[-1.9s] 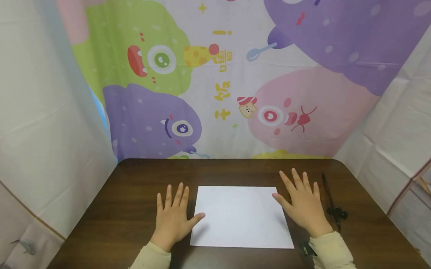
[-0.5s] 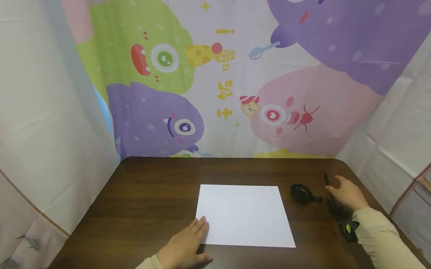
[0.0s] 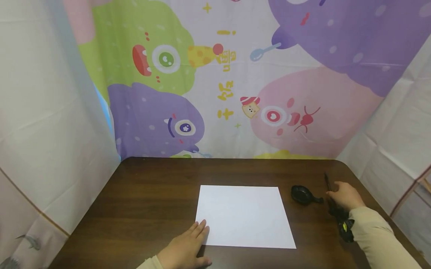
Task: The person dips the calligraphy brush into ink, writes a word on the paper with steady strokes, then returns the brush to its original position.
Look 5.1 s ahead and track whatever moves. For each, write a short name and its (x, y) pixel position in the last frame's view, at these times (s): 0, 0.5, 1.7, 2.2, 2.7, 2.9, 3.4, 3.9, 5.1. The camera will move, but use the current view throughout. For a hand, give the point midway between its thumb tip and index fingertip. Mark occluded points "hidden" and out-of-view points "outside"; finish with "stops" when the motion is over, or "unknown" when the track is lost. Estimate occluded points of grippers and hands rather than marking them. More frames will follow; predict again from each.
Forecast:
dark calligraphy brush: (333, 200) (332, 198) (336, 192) (339, 177) (337, 166) (335, 162) (323, 161) (317, 166) (316, 165)
right hand: (324, 184) (324, 190) (327, 185) (329, 172) (327, 161) (325, 159) (313, 160) (306, 167) (306, 166)

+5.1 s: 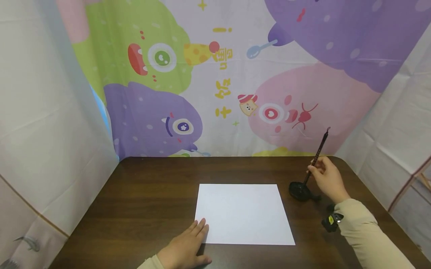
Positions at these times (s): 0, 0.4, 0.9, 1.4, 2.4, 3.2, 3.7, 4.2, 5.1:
dark calligraphy brush: (314, 162) (315, 161) (312, 155) (293, 153) (255, 159) (233, 163) (223, 168) (216, 168) (213, 171)
right hand: (304, 163) (304, 161) (301, 157) (284, 155) (247, 161) (227, 166) (218, 169) (211, 169) (209, 171)

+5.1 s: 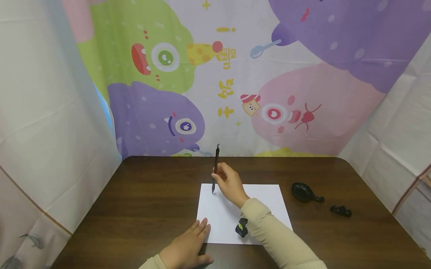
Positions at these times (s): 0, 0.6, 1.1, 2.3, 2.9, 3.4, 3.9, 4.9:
dark calligraphy brush: (215, 170) (214, 172) (213, 174) (214, 178) (213, 181) (213, 182) (215, 177) (220, 168)
right hand: (211, 171) (210, 173) (210, 174) (209, 178) (209, 181) (209, 183) (211, 177) (215, 170)

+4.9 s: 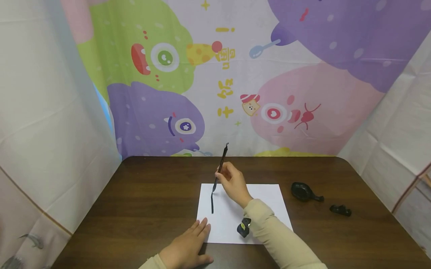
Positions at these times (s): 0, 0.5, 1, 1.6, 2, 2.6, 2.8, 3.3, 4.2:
dark calligraphy brush: (220, 168) (219, 171) (219, 173) (221, 175) (222, 177) (223, 179) (224, 178) (224, 177) (225, 174)
right hand: (215, 170) (214, 172) (214, 174) (216, 176) (217, 178) (218, 180) (219, 180) (220, 178) (220, 175)

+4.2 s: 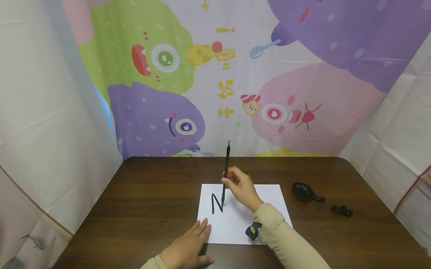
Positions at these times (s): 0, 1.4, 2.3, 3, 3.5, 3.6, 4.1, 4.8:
dark calligraphy brush: (226, 175) (226, 170) (231, 166) (228, 173) (229, 174) (229, 174) (230, 176) (231, 180)
right hand: (220, 176) (221, 171) (225, 168) (223, 174) (223, 175) (223, 175) (224, 178) (226, 181)

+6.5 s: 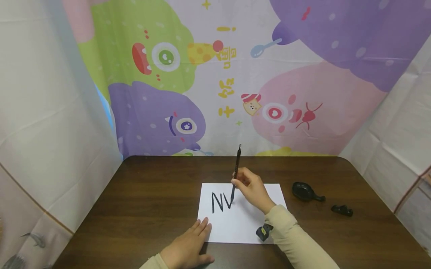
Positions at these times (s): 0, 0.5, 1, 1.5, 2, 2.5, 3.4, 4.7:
dark calligraphy brush: (236, 176) (237, 173) (238, 171) (238, 170) (239, 168) (243, 168) (241, 172) (240, 175)
right hand: (229, 176) (231, 174) (231, 172) (232, 170) (233, 169) (236, 169) (234, 173) (234, 177)

